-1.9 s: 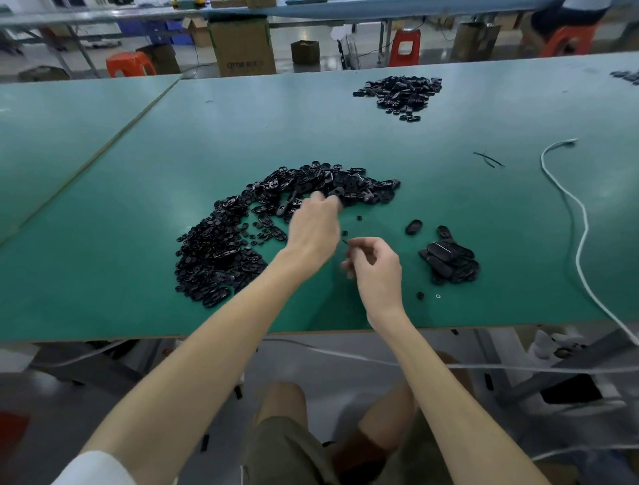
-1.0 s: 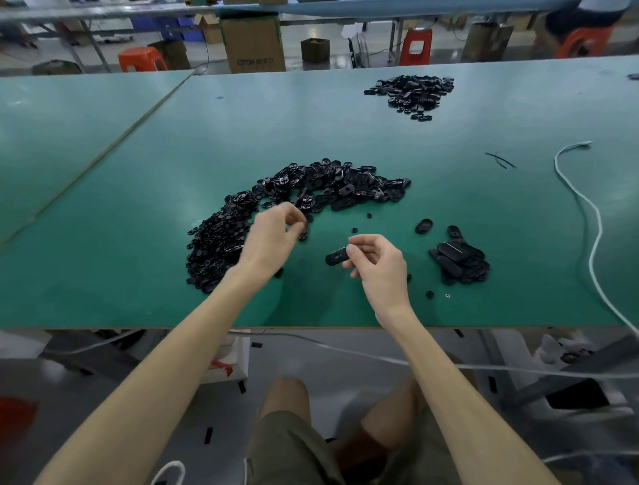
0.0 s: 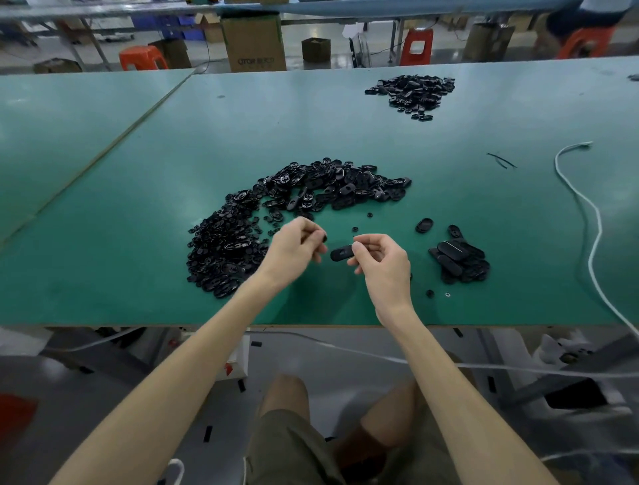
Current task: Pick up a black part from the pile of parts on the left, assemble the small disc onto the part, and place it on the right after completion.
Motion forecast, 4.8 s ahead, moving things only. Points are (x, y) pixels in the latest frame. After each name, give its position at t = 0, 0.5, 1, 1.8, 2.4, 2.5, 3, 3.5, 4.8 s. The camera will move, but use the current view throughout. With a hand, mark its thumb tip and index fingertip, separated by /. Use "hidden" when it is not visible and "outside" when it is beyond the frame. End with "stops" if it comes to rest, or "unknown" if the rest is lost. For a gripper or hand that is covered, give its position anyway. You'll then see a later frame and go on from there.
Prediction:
small black disc: (324, 239) (336, 248) hidden hidden hidden hidden hidden hidden hidden
left hand: (316, 233)/(320, 236) (333, 252)/(330, 246) (335, 255)/(334, 248) (330, 254)/(330, 248) (331, 254)/(333, 249) (332, 252)/(332, 247) (331, 250)/(329, 241) (332, 253)/(332, 245) (333, 255)/(334, 247)
right hand: (358, 246)/(356, 244) (360, 245)/(359, 242) (355, 248)/(354, 244) (349, 247)/(344, 248) (350, 252)/(346, 251) (351, 251)/(346, 251) (343, 251)/(341, 251) stops

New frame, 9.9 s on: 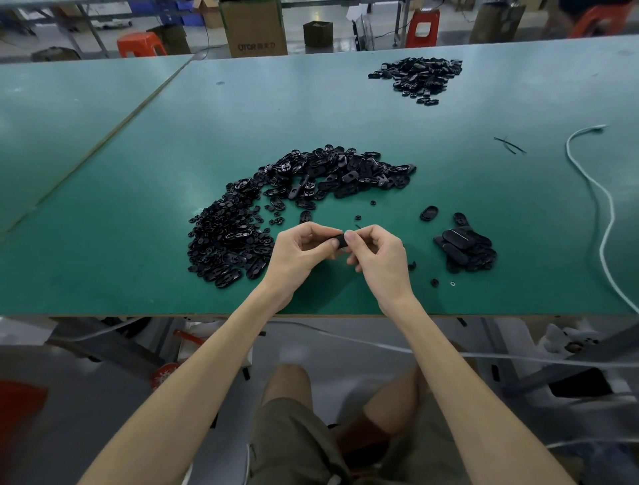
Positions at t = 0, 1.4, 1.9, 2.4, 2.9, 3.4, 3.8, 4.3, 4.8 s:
black oval plastic part: (306, 217) (306, 217) (326, 224) (347, 231) stops
left hand: (334, 245)/(337, 238) (411, 208)/(431, 199) (310, 215)/(305, 213) (315, 216)/(319, 215) (258, 220)/(256, 219) (255, 212)/(255, 215) (254, 211)/(255, 215) (264, 205)/(260, 211) (334, 229)/(334, 234)

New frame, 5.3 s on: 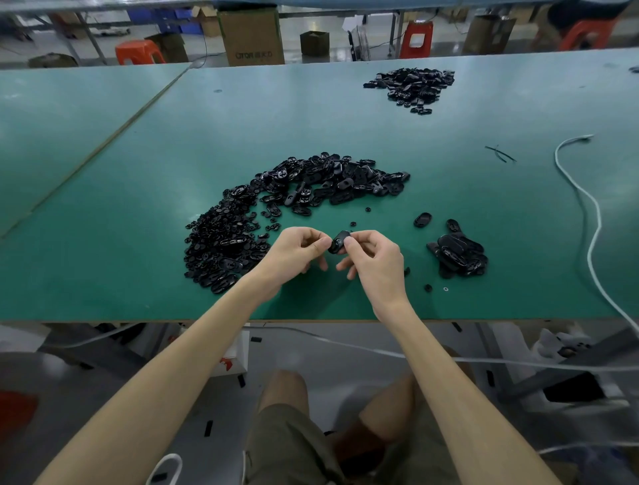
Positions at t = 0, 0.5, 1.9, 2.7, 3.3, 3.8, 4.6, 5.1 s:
black oval plastic part: (339, 242) (337, 245) (333, 241) (332, 244) (328, 248) (331, 246) (340, 242) (421, 221)
left hand: (327, 239)/(330, 247) (324, 237)/(327, 248) (331, 248)/(330, 242) (332, 249)/(337, 237) (325, 252)/(337, 241) (329, 252)/(334, 238) (334, 240)/(335, 238) (410, 223)/(410, 223)
right hand: (349, 240)/(347, 244) (346, 242)/(344, 244) (339, 246)/(337, 244) (339, 241)/(339, 249) (333, 246)/(337, 253) (337, 245)/(340, 251) (352, 236)/(349, 245) (361, 250)/(351, 245)

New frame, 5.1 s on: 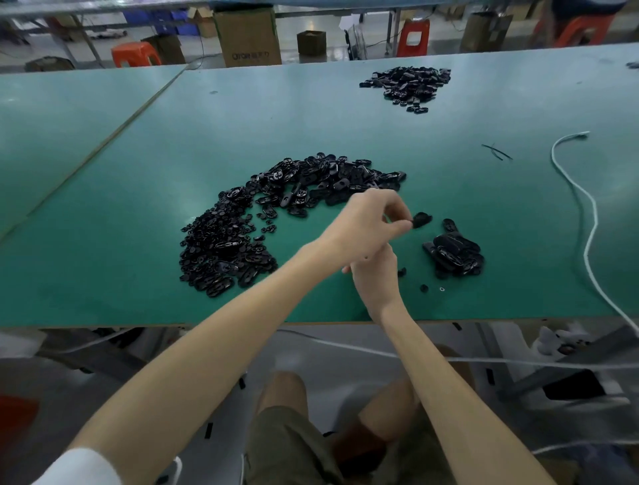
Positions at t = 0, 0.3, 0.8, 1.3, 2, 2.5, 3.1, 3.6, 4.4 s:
small black disc: hidden hidden hidden hidden hidden hidden (315, 225) (327, 234) (332, 236)
left hand: (405, 223)/(405, 223) (452, 234)/(445, 215) (273, 217)/(282, 194) (294, 217)/(291, 211) (328, 223)/(332, 235) (267, 232)/(268, 227) (307, 223)/(313, 226) (325, 241)/(322, 235) (328, 237)/(329, 235)

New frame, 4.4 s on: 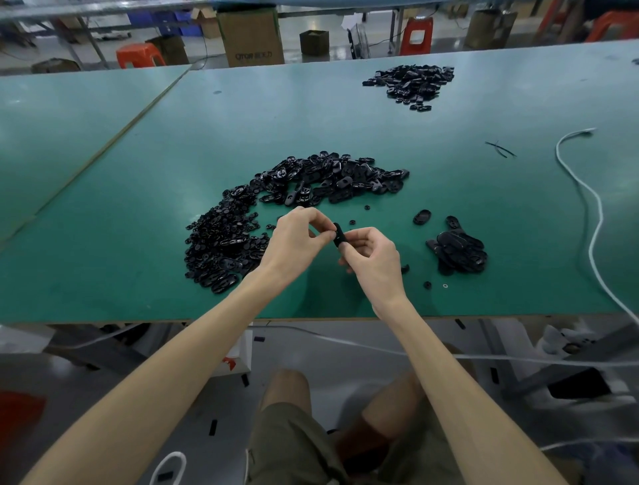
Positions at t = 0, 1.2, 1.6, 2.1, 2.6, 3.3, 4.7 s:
black oval plastic part: (338, 235) (353, 227) (352, 225) (340, 230) (339, 241) (340, 244) (447, 235)
left hand: (332, 234)/(333, 232) (350, 230)/(348, 233) (352, 232)/(352, 231) (338, 237)/(344, 235) (338, 249)/(342, 246) (334, 248)/(340, 247) (439, 233)/(443, 231)
right hand: (343, 245)/(345, 241) (351, 242)/(354, 240) (349, 241)/(352, 241) (349, 235)/(351, 236) (347, 237)/(347, 241) (349, 238)/(348, 244) (364, 243)/(355, 238)

